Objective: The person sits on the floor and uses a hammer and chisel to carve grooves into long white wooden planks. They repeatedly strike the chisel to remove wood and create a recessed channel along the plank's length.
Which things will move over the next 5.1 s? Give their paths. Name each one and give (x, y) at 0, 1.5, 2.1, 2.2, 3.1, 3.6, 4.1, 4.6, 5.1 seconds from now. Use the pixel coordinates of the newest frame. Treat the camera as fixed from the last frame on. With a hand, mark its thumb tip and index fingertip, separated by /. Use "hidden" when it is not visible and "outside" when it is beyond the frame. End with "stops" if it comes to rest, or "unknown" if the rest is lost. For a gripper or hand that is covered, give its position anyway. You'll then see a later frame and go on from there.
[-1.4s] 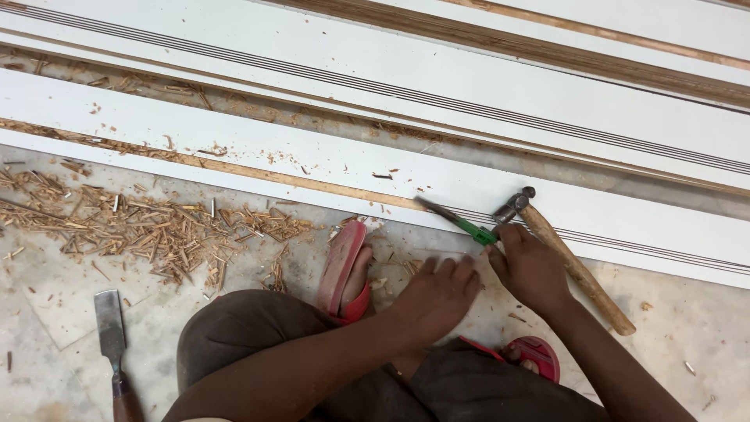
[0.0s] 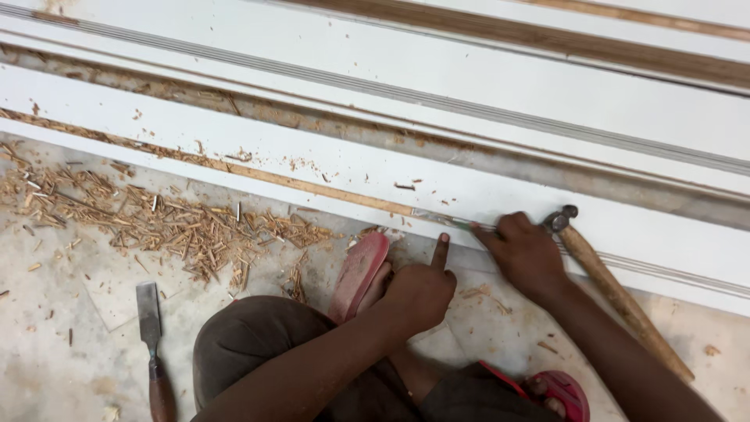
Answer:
green-handled narrow chisel: (462, 224) (447, 219) (449, 222) (410, 212) (452, 224) (435, 219) (423, 214) (363, 196) (314, 182)
left hand: (436, 297)/(431, 289) (431, 292)/(421, 288) (428, 300)/(419, 292) (427, 299)/(419, 292) (427, 305)/(417, 293) (431, 304)/(420, 294) (425, 302)/(424, 287) (432, 304)/(428, 298) (434, 304)/(431, 291)
right hand: (498, 248)/(474, 225) (480, 243)/(457, 221) (480, 242)/(459, 222) (438, 241)/(416, 211) (476, 247)/(455, 226) (467, 242)/(443, 221) (448, 234)/(429, 213) (398, 208)/(368, 189) (348, 193)/(321, 176)

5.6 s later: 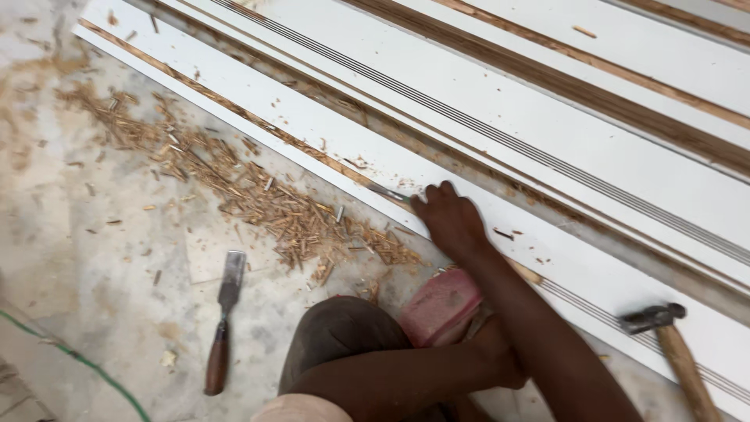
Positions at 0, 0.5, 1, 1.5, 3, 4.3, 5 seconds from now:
green-handled narrow chisel: (410, 202) (486, 243) (435, 207) (444, 209) (446, 219) (447, 224) (457, 231)
long white plank with a chiseled groove: (466, 223) (466, 223) (451, 199) (453, 195) (449, 214) stops
left hand: (514, 377)/(509, 356) (346, 177)/(355, 125) (307, 170)/(343, 103) (306, 170)/(341, 103) (331, 177)/(362, 109) (329, 185)/(360, 116) (326, 187)/(353, 117)
right hand: (434, 214)/(417, 196) (504, 267)/(492, 249) (460, 227)/(437, 209) (472, 227)/(443, 208) (481, 247)/(459, 228) (484, 252)/(455, 228) (485, 257)/(461, 232)

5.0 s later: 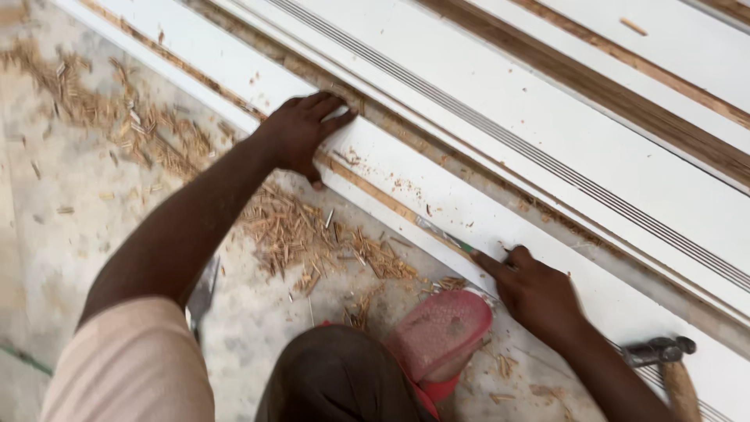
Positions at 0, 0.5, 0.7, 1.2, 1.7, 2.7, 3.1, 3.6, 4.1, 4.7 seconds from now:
green-handled narrow chisel: (465, 247) (446, 221) (447, 216) (456, 231) (447, 217) (473, 241) (435, 213) (449, 227) (424, 205) (421, 210)
long white plank with a chiseled groove: (455, 223) (455, 213) (453, 204) (454, 210) (457, 204) (462, 213) (457, 210) (454, 212) (454, 209) (451, 216)
left hand: (316, 185)/(350, 103) (321, 185)/(359, 106) (318, 177)/(355, 96) (320, 179)/(356, 100) (321, 177)/(357, 97) (328, 181)/(363, 101) (328, 185)/(364, 105) (327, 186)/(361, 106) (331, 188)/(366, 108) (317, 180)/(359, 100)
right hand: (496, 279)/(470, 249) (482, 256)/(458, 228) (483, 252)/(458, 223) (484, 265)/(462, 235) (480, 248)/(459, 222) (502, 273)/(479, 244) (473, 249)/(445, 219) (476, 260)/(451, 228) (460, 243)/(434, 213) (452, 240)/(427, 210)

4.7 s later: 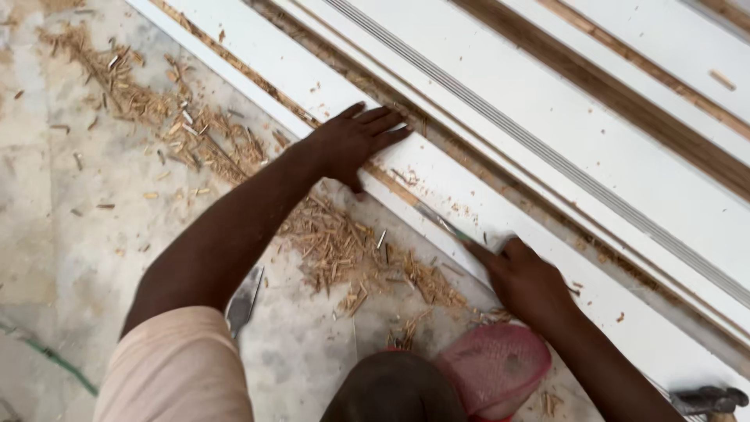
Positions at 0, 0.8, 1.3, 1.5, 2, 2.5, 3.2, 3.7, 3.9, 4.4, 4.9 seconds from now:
green-handled narrow chisel: (463, 237) (441, 217) (479, 249) (455, 233) (440, 216) (457, 229) (435, 205) (408, 182) (453, 217) (410, 189) (395, 168)
long white plank with a chiseled groove: (495, 246) (489, 235) (484, 235) (482, 237) (485, 234) (482, 232) (483, 230) (483, 224) (488, 222) (481, 225) (480, 220)
left hand: (359, 198)/(409, 122) (316, 161)/(365, 93) (314, 155)/(365, 89) (315, 155)/(366, 89) (315, 154)/(365, 85) (311, 149)/(364, 83) (314, 146)/(367, 79) (318, 153)/(363, 75) stops
right hand: (494, 270)/(469, 238) (477, 255)/(452, 224) (508, 291)/(481, 253) (484, 270)/(462, 238) (466, 258)/(445, 222) (487, 267)/(465, 232) (463, 237)/(442, 213) (438, 217)/(417, 190) (478, 254)/(461, 222) (439, 226)/(420, 198) (420, 204)/(405, 182)

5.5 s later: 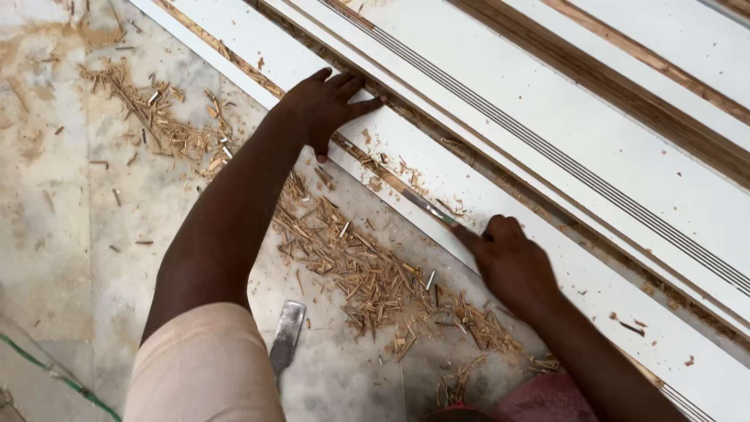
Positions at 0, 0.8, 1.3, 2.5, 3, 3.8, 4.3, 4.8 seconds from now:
green-handled narrow chisel: (449, 220) (471, 243) (454, 220) (458, 228) (451, 223) (434, 215) (450, 226) (406, 196)
long white plank with a chiseled groove: (525, 260) (526, 267) (534, 260) (529, 258) (526, 258) (525, 262) (536, 269) (535, 274)
right hand: (483, 257)/(463, 231) (493, 281)/(473, 247) (472, 252)/(453, 226) (467, 251)/(478, 240) (483, 262)/(461, 233) (462, 254)/(440, 222) (461, 259)/(459, 248) (429, 219)/(439, 212)

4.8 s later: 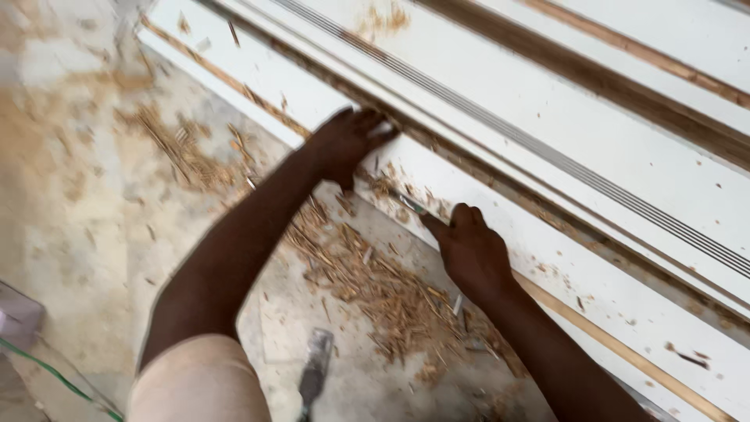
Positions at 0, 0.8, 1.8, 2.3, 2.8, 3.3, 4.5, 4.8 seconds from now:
green-handled narrow chisel: (422, 212) (507, 307) (458, 266) (440, 256) (414, 238) (448, 260) (488, 285) (440, 255)
long white plank with a chiseled groove: (560, 286) (566, 327) (548, 313) (549, 317) (552, 311) (549, 309) (568, 317) (562, 321)
left hand: (346, 195)/(399, 123) (370, 257)/(416, 182) (295, 195)/(343, 127) (298, 200)/(346, 129) (299, 205)/(347, 134) (296, 206)/(342, 135) (299, 201)/(348, 133) (301, 201)/(350, 134)
right hand: (447, 235)/(457, 227) (543, 352)/(518, 313) (497, 303)/(466, 273) (457, 294)/(453, 270) (445, 271)/(437, 242) (485, 303)/(450, 266) (526, 323)/(485, 286) (474, 285)/(448, 262)

